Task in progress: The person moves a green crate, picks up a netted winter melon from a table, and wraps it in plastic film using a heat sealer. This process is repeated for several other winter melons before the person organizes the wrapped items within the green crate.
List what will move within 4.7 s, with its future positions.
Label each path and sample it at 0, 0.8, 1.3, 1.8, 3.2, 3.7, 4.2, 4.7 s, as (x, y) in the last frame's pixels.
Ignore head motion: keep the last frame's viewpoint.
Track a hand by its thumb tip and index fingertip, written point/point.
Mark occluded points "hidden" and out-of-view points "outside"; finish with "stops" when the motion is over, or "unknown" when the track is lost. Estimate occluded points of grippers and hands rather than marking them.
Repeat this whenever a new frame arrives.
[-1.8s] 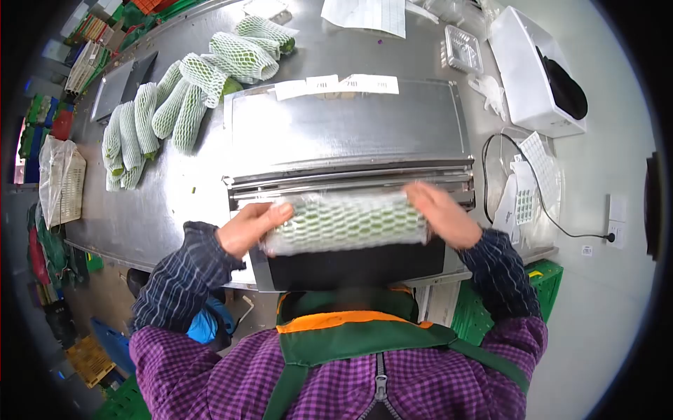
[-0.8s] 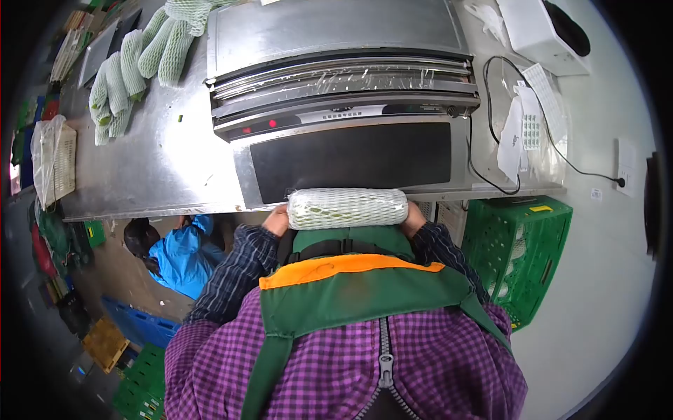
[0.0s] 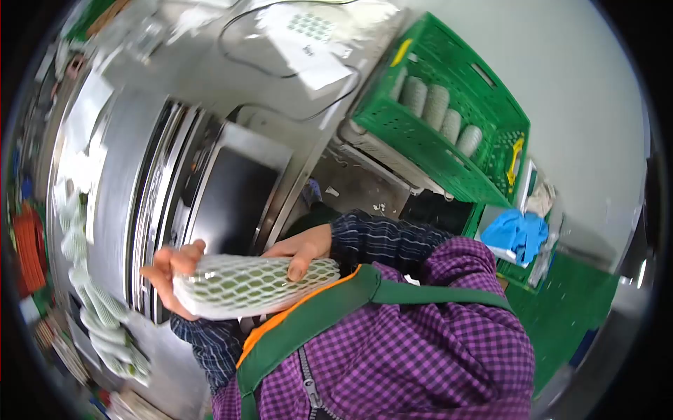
netted winter melon: (256, 285) (480, 155) hidden hidden hidden hidden hidden hidden
netted winter melon: (108, 298) (108, 298) (108, 298) (105, 296) (111, 230) (111, 229) (185, 270) (247, 279)
left hand: (142, 280)/(168, 250) (244, 171)/(243, 161) (114, 313)/(109, 323) (119, 303)/(114, 311) (129, 311)/(124, 309) (124, 267)/(89, 252) (159, 296)/(190, 294) (215, 334)/(224, 336)
right hand: (299, 282)/(262, 281) (478, 154)/(485, 153) (468, 106)/(472, 106) (249, 58)/(248, 53) (131, 179)/(134, 176) (122, 203)/(92, 189) (185, 245)/(172, 222) (258, 209)/(272, 217)

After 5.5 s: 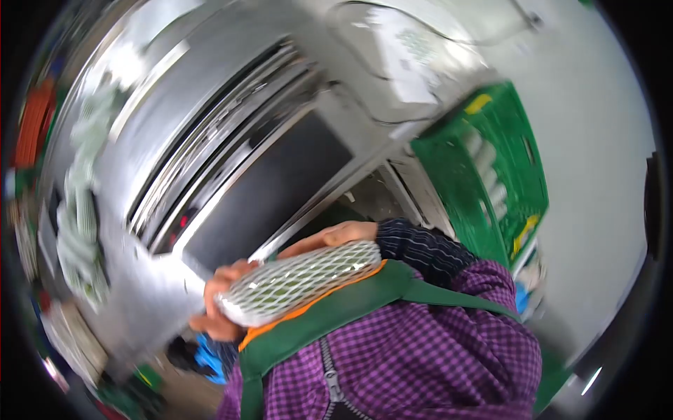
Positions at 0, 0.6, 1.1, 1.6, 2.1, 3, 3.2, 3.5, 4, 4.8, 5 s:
netted winter melon: (300, 281) (517, 213) (489, 214) hidden hidden hidden hidden hidden hidden hidden hidden
netted winter melon: (85, 212) (85, 212) (85, 212) (85, 212) (85, 212) (129, 218) (133, 141) (142, 136) (142, 136) (218, 224) (234, 233)
left hand: (188, 304)/(231, 300) (418, 152)/(413, 148) (394, 168)/(387, 160) unknown
right hand: (321, 243)/(287, 258) (529, 216)/(518, 205) (494, 223)/(506, 215) unknown

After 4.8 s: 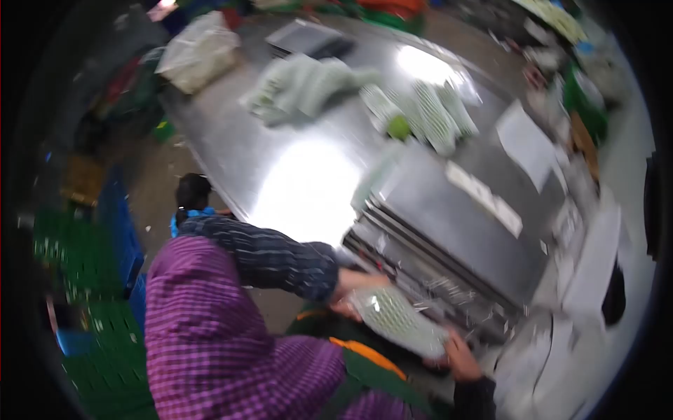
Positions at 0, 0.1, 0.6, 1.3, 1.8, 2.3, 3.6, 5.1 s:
netted winter melon: (400, 320) (390, 330) (375, 351) (358, 392) outside outside hidden hidden
netted winter melon: hidden hidden hidden hidden hidden hidden (301, 78) (471, 241)
left hand: (392, 282)/(385, 313) (376, 289)/(366, 323) (321, 304)/(320, 315) (383, 361)/(375, 371) (448, 380)/(438, 408) (454, 407)/(451, 400) (293, 84)/(274, 69) (382, 236)/(377, 218)
right hand: (444, 345)/(439, 330) (431, 357)/(433, 341) (436, 368)/(432, 365) (400, 384)/(377, 387) outside/(389, 402) outside (509, 392)/(513, 390) (490, 314)/(495, 319)

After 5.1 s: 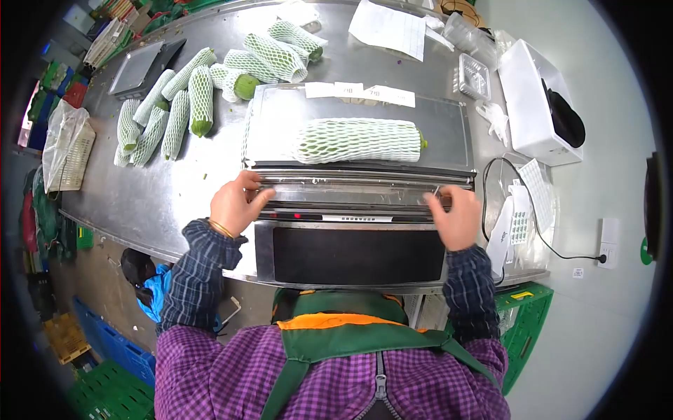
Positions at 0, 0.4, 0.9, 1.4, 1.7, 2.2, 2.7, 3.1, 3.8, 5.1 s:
netted winter melon: (361, 141) (361, 141) (358, 153) (348, 273) (343, 286) (344, 293) (343, 348) (349, 350) (507, 331) hidden
left hand: (271, 191)/(258, 179) (248, 134)/(242, 116) (317, 176)/(310, 126) (303, 254)/(318, 276) (288, 306)/(290, 303) (278, 288)/(280, 295) (338, 324)/(347, 332) (279, 309)/(323, 338) (474, 291)/(467, 286) (199, 142)/(179, 134)
right hand: (432, 196)/(442, 197) (471, 131)/(463, 125) (406, 174)/(413, 131) (397, 287)/(399, 267) (392, 303)/(407, 280) (402, 291)/(395, 293) (384, 300)/(379, 319) (402, 352)/(383, 340) (496, 355)/(512, 341) (457, 257)/(460, 245)

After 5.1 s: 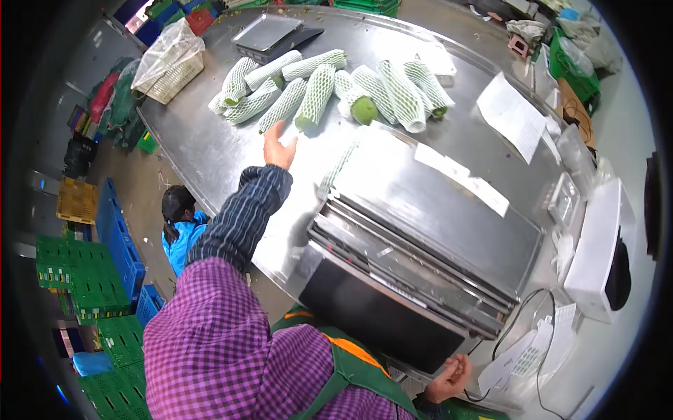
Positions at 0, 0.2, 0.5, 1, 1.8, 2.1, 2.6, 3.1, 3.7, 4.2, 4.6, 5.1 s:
netted winter melon: (283, 105) (283, 105) (280, 110) (421, 219) (455, 247) (451, 238) (391, 314) (360, 346) (342, 360) outside outside outside
left hand: (298, 139)/(282, 121) (281, 132)/(263, 105) (275, 125)/(278, 128) (379, 203)/(395, 183) (355, 203)/(357, 191) (402, 238)/(433, 188) (365, 272)/(359, 300) (310, 309)/(307, 315) (316, 322)/(328, 327) (368, 397)/(382, 419) outside outside
right hand: (458, 366)/(468, 357) (452, 341)/(460, 330) (451, 287)/(456, 278) (455, 253)/(486, 215) (537, 306)/(537, 292) (485, 270)/(508, 234) (444, 337)/(448, 312) (409, 364)/(407, 372) (373, 368)/(369, 364) outside outside outside

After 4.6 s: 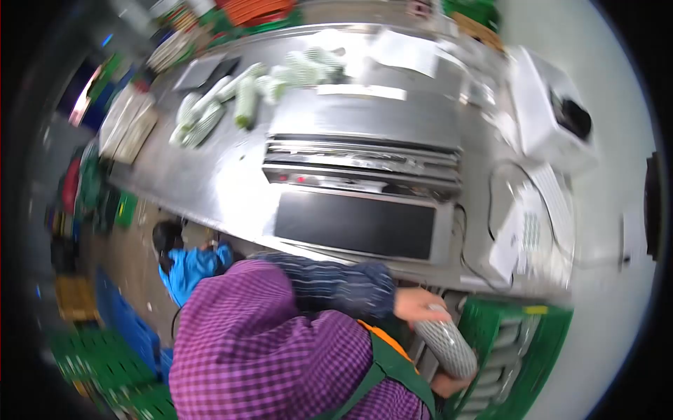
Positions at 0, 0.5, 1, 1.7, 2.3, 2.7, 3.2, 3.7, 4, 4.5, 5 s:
netted winter melon: (530, 333) (530, 333) (530, 333) (530, 333) (530, 333) (530, 333) (536, 344) (548, 361) stops
netted winter melon: (445, 341) (489, 346) outside (506, 416) (499, 400) (501, 399) (500, 399) (500, 403) stops
left hand: (447, 320)/(445, 316) (457, 352)/(460, 346) (509, 389)/(519, 385) (506, 374)/(510, 383) (509, 373)/(511, 386) (511, 374)/(518, 384) (527, 328)/(540, 328) (522, 358)/(533, 363) (508, 372)/(517, 376) (503, 387)/(514, 384) (507, 381)/(520, 375)
right hand: (481, 367)/(476, 351) (496, 358)/(488, 333) outside (500, 419)/(516, 417) (489, 409)/(498, 406) (490, 409)/(499, 409) (488, 408)/(500, 409) (490, 412)/(503, 413) (492, 414)/(504, 415) (501, 408)/(517, 408) (498, 408)/(512, 407)

